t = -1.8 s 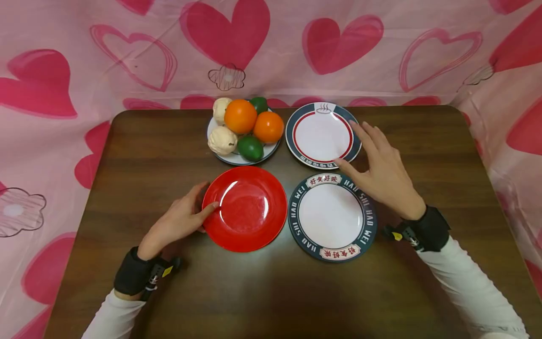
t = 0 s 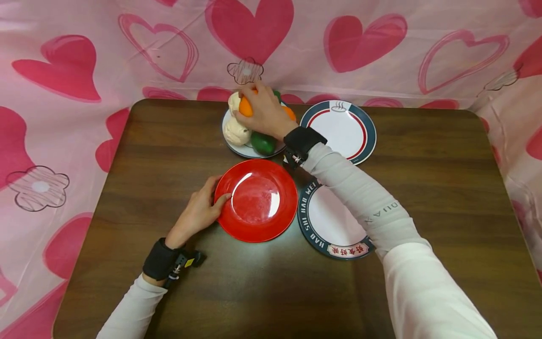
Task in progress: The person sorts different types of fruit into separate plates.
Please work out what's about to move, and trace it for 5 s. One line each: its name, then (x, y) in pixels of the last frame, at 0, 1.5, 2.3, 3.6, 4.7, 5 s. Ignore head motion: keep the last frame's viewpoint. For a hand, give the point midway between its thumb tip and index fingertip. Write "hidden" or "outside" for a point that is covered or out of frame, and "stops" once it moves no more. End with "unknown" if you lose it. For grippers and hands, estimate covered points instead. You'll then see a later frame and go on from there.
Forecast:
orange: (249, 105) (239, 169) (243, 180) (250, 186) stops
orange: (287, 116) (287, 116) (287, 116) (273, 120) stops
right hand: (232, 102) (221, 175) (224, 188) (258, 119) (257, 115) (254, 117)

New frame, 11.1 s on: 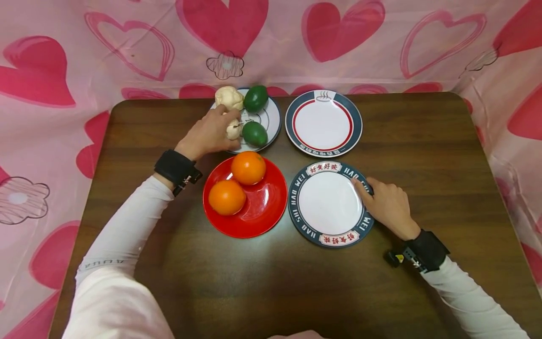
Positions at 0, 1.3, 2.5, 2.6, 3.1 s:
cream-colored pear: (230, 129) (330, 165) (351, 200) stops
left hand: (234, 131) (337, 172) (365, 198) (362, 183) (268, 90)

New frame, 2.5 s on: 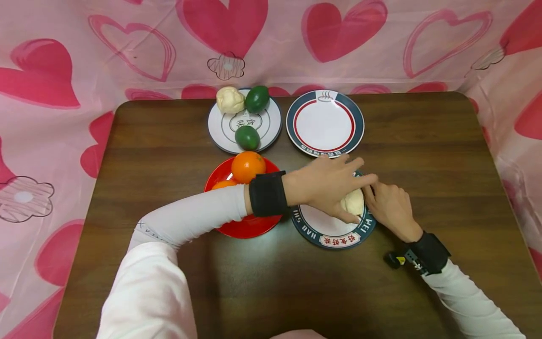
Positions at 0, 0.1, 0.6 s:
left hand: (365, 200) (362, 184) (268, 91)

